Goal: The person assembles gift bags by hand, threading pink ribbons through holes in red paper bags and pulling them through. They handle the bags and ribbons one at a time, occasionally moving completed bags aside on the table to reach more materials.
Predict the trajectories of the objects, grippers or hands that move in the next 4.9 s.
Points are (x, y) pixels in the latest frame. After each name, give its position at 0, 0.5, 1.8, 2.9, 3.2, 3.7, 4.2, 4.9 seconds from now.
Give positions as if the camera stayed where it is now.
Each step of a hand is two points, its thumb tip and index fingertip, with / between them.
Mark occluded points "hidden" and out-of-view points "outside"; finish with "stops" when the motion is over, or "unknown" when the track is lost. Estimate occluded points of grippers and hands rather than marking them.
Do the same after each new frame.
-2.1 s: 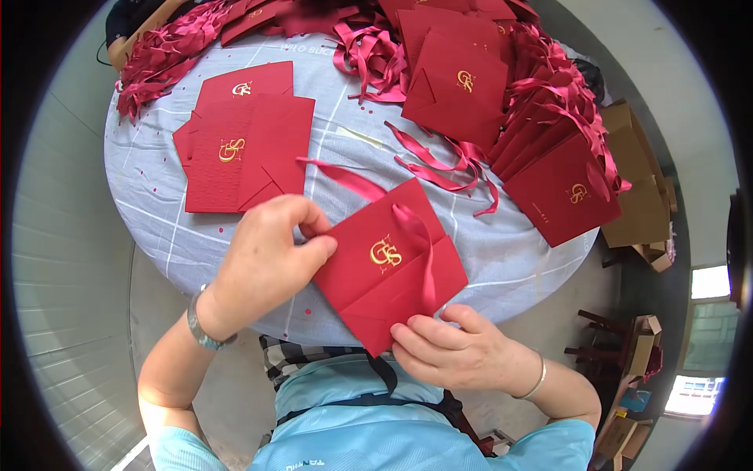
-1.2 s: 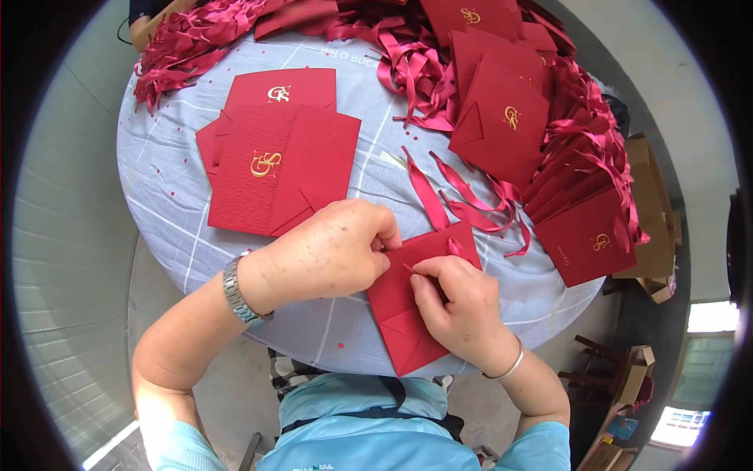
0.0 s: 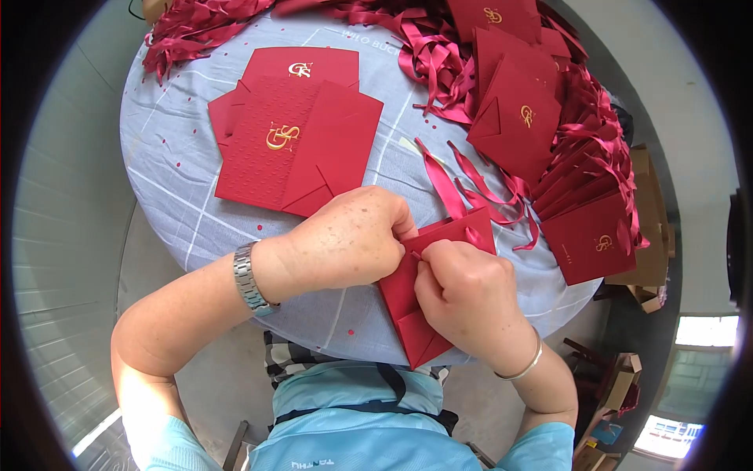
red paper gift bag with gold logo: (431, 286) (421, 273) (449, 287) (438, 318) (438, 309) (439, 302) (441, 304) (478, 281)
pink satin ribbon: (456, 214) (440, 180) (471, 184) (397, 204) (394, 202) (394, 193) (398, 194) (448, 244)
left hand: (391, 249)/(399, 245) (399, 234)/(413, 226) (414, 232)/(418, 235) (367, 153)/(362, 155) (362, 158)/(355, 158) (358, 156)/(356, 153) (358, 154)/(358, 152) (345, 126)/(382, 79)
right hand: (425, 266)/(433, 267) (424, 241)/(433, 230) (439, 268)/(448, 238) (410, 275)/(432, 255) (396, 265)/(424, 244) (401, 263)/(429, 248) (405, 264)/(436, 250) (520, 244)/(545, 216)

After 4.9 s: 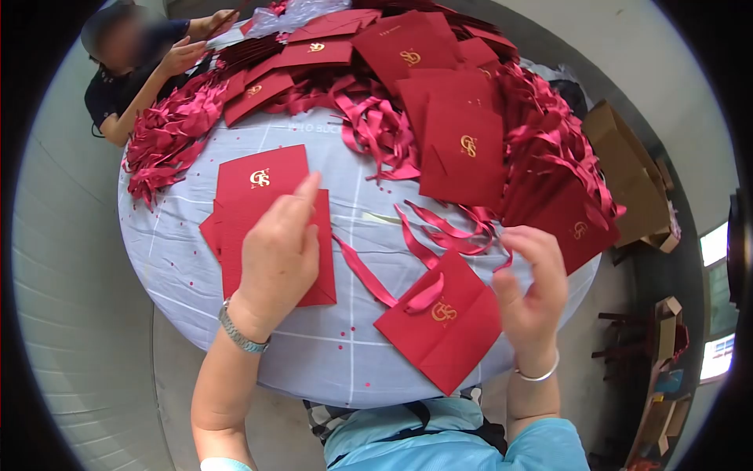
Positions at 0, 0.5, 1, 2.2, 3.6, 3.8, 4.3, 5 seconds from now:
red paper gift bag with gold logo: (445, 321) (445, 328) (437, 335) (344, 288) (386, 306) (386, 305) (386, 310) (385, 311)
pink satin ribbon: (412, 300) (428, 296) (426, 296) (317, 244) (284, 251) (286, 247) (295, 249) (300, 247)
pink satin ribbon: (445, 230) (445, 230) (445, 230) (489, 223) (408, 220) (404, 218) (401, 219) (387, 223)
left hand: (309, 228)/(323, 182) (405, 243)/(409, 236) (395, 241)/(399, 233) (306, 286)/(283, 265) (379, 262)/(396, 255) (381, 266)/(397, 260) (385, 277)/(395, 266) (382, 280)/(381, 268)
right hand: (473, 280)/(490, 248) (455, 274)/(452, 263) (459, 279)/(462, 271) (416, 209)/(422, 203) (411, 270)/(417, 263) (410, 271)/(414, 265) (414, 274)/(412, 266) (400, 272)/(399, 263)

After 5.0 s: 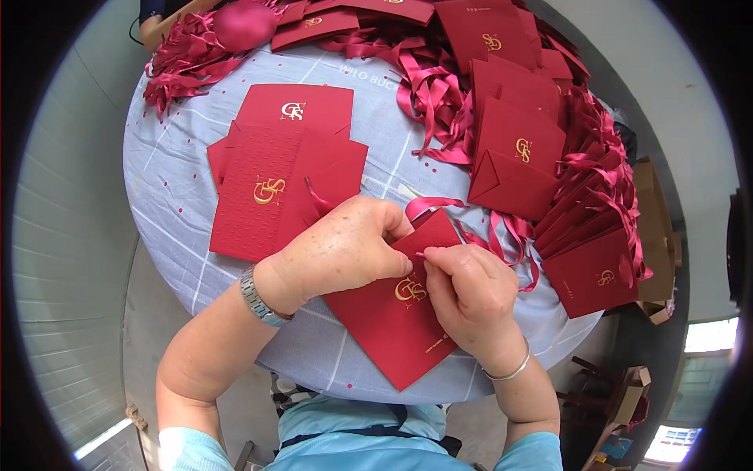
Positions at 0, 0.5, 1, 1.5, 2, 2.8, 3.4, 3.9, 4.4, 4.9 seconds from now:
red paper gift bag with gold logo: (398, 304) (403, 297) (405, 298) (402, 303) (402, 302) (406, 300) (406, 294) (347, 126) (353, 144) (352, 144)
pink satin ribbon: (438, 205) (438, 201) (445, 201) (444, 204) (440, 202) (438, 202) (438, 198) (403, 110) (375, 52) (378, 50)
left hand: (405, 267)/(406, 253) (406, 259)/(412, 249) (410, 256)/(426, 245) (405, 260)/(420, 256) (412, 256)/(430, 245) (409, 255)/(418, 248) (411, 235)/(421, 228) (351, 79)/(364, 83) (354, 102)/(364, 104) (354, 101)/(364, 103)
right hand: (430, 265)/(434, 256) (437, 252)/(443, 246) (444, 257)/(449, 250) (445, 262)/(449, 256) (439, 260)/(444, 253) (443, 248)/(446, 243) (449, 248)/(454, 239) (382, 89)/(386, 88) (377, 96)/(380, 94) (377, 95)/(380, 93)

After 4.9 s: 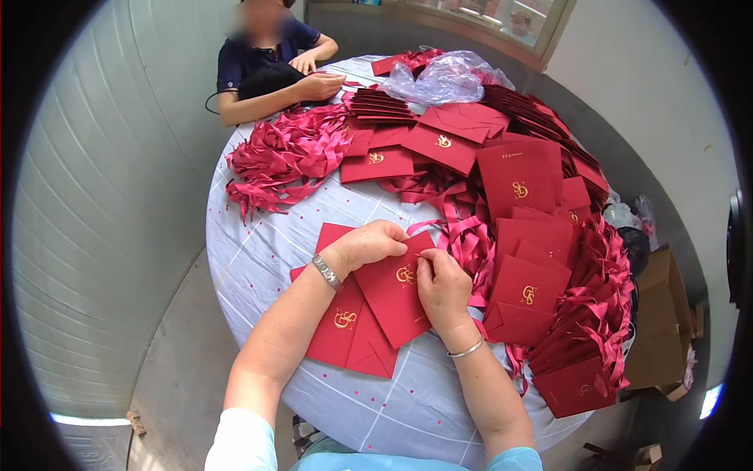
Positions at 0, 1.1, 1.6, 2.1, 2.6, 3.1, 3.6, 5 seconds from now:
red paper gift bag with gold logo: (400, 288) (434, 355) (433, 367) (432, 381) (430, 395) (429, 395) (430, 394) (429, 404)
pink satin ribbon: (426, 226) hidden hidden hidden (461, 339) stops
left hand: (405, 251)/(412, 251) (446, 310)/(443, 300) unknown
right hand: (422, 258)/(425, 255) (443, 334)/(448, 324) unknown

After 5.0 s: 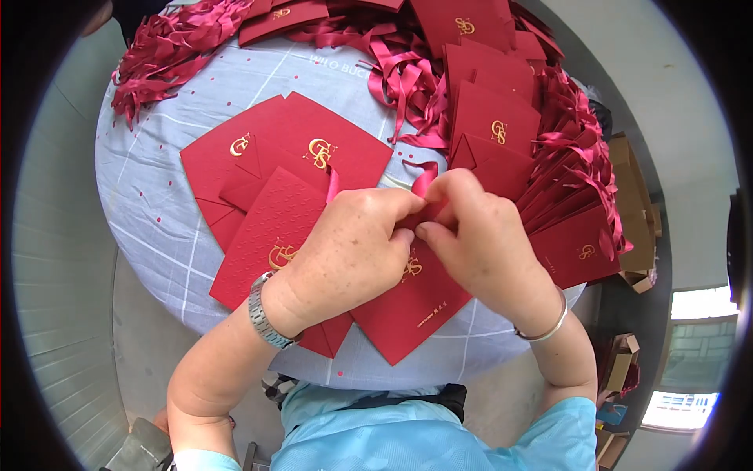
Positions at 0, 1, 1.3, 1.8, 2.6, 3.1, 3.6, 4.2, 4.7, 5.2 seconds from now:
red paper gift bag with gold logo: (406, 288) (415, 289) (411, 290) (414, 289) (416, 281) (387, 280) (412, 285) (439, 272) (431, 260) (425, 270)
pink satin ribbon: (333, 186) (354, 176) (353, 193) (351, 225) (348, 192) (360, 196) (379, 185) (376, 176) (375, 169) (374, 177)
pink satin ribbon: (424, 180) (447, 189) (444, 190) (423, 207) (515, 262) (574, 291) (462, 212) (468, 205) (473, 198) (471, 209)
left hand: (401, 230)/(418, 213) (428, 227)/(446, 222) (427, 233)/(428, 232) (333, 204)/(349, 167) (348, 249)/(340, 242) (337, 245)/(329, 235) (354, 230)/(348, 230) (392, 231)/(388, 226) (387, 230)/(385, 222) (391, 242)/(393, 230)
right hand: (433, 223)/(441, 210) (440, 254)/(461, 226) (441, 258)/(458, 223) (445, 254)/(461, 223) (581, 345)/(584, 297) (548, 347)/(569, 331) (403, 256)/(415, 241) (437, 251)/(440, 239) (421, 246)/(426, 241) (423, 250)/(428, 245)

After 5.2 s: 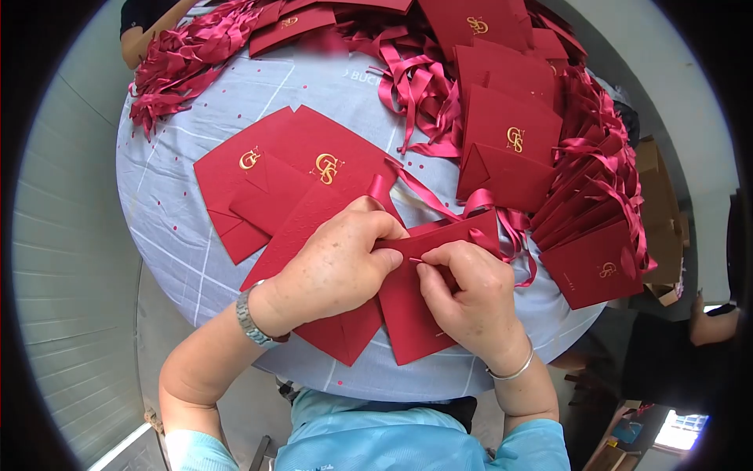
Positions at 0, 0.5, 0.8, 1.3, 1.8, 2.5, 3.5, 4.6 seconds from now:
red paper gift bag with gold logo: (426, 288) (423, 292) (417, 300) (419, 305) (416, 318) (442, 298) (433, 293) (435, 286)
pink satin ribbon: (378, 191) (379, 196) hidden hidden hidden (413, 211) (402, 213) (406, 174)
pink satin ribbon: (476, 226) (462, 217) (442, 209) (426, 202) (441, 223) (392, 243) (426, 274) (432, 238)
left hand: (393, 258)/(397, 245) (389, 258)/(392, 251) (391, 256)/(394, 241) (390, 258)/(398, 239) (391, 265)/(408, 264) (327, 217)/(330, 214) (361, 251)/(373, 238) (425, 227)/(411, 227)
right hand: (424, 268)/(429, 263) (420, 263)/(426, 260) (412, 263)/(418, 260) (409, 253)/(423, 257) (400, 281)/(419, 252) (426, 322)/(432, 279) (445, 291)/(458, 273) (449, 325)/(461, 279)

